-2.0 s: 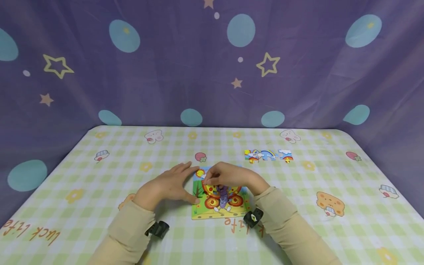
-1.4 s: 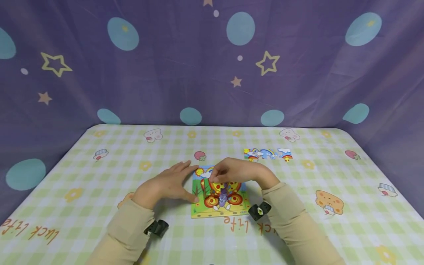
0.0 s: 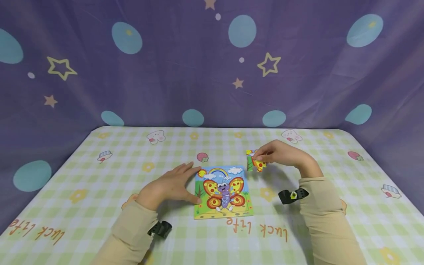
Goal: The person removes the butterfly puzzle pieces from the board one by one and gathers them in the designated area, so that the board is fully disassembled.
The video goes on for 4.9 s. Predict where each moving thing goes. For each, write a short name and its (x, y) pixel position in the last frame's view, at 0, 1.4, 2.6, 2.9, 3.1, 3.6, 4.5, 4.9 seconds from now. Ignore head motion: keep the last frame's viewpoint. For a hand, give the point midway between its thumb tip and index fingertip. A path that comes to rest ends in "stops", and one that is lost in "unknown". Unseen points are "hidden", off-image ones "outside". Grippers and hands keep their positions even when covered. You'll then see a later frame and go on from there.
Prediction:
right hand: (250, 159) (252, 166) (243, 162) (233, 165) (228, 168) (218, 178) (217, 186) (217, 185)

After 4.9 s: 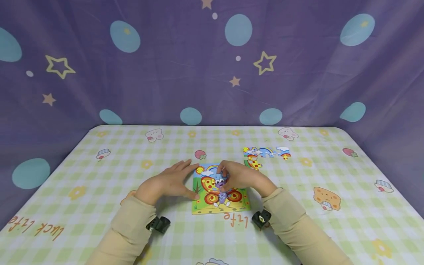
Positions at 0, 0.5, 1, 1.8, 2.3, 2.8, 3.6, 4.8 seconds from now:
puzzle piece with butterfly face: (221, 183) (221, 181) (221, 183) (236, 168) (248, 164) (257, 159) (269, 163) (271, 165)
right hand: (215, 182) (215, 180) (215, 173) (230, 160) (241, 155) (253, 153) (262, 154) (264, 157)

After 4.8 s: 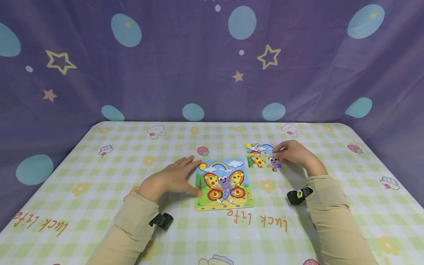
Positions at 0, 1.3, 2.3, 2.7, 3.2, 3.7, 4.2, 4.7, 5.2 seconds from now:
puzzle piece with right upper wing: (239, 179) (239, 179) (237, 178) (237, 176) (241, 173) (266, 158) (288, 158) stops
right hand: (268, 154) (237, 165) (230, 179) (230, 180) (236, 174) (259, 159) (282, 157) (282, 158) (275, 155)

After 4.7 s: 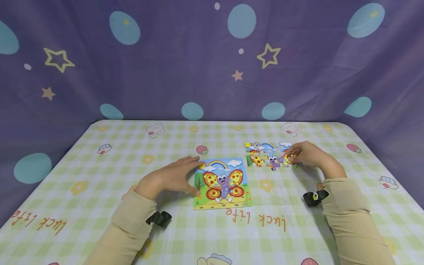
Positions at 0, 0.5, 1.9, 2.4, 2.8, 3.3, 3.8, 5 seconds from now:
green grass corner puzzle piece: (206, 196) (206, 196) (206, 196) (207, 195) (211, 192) (230, 186) (255, 176) hidden
right hand: (282, 158) (274, 154) (204, 192) (203, 191) (204, 185) (227, 175) (250, 169) (226, 186)

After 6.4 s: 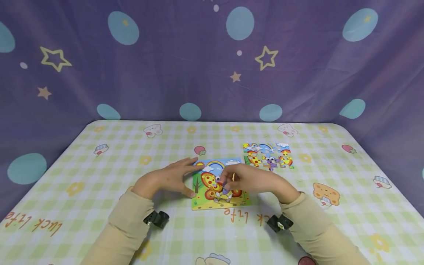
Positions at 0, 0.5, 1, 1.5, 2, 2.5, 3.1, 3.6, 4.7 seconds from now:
puzzle piece with butterfly legs: (223, 193) (257, 175) (274, 179) (274, 180) (277, 183) (277, 183) hidden hidden hidden
right hand: (220, 186) (251, 171) (268, 175) (270, 177) (258, 174) (237, 183) (229, 191) (231, 193) unknown

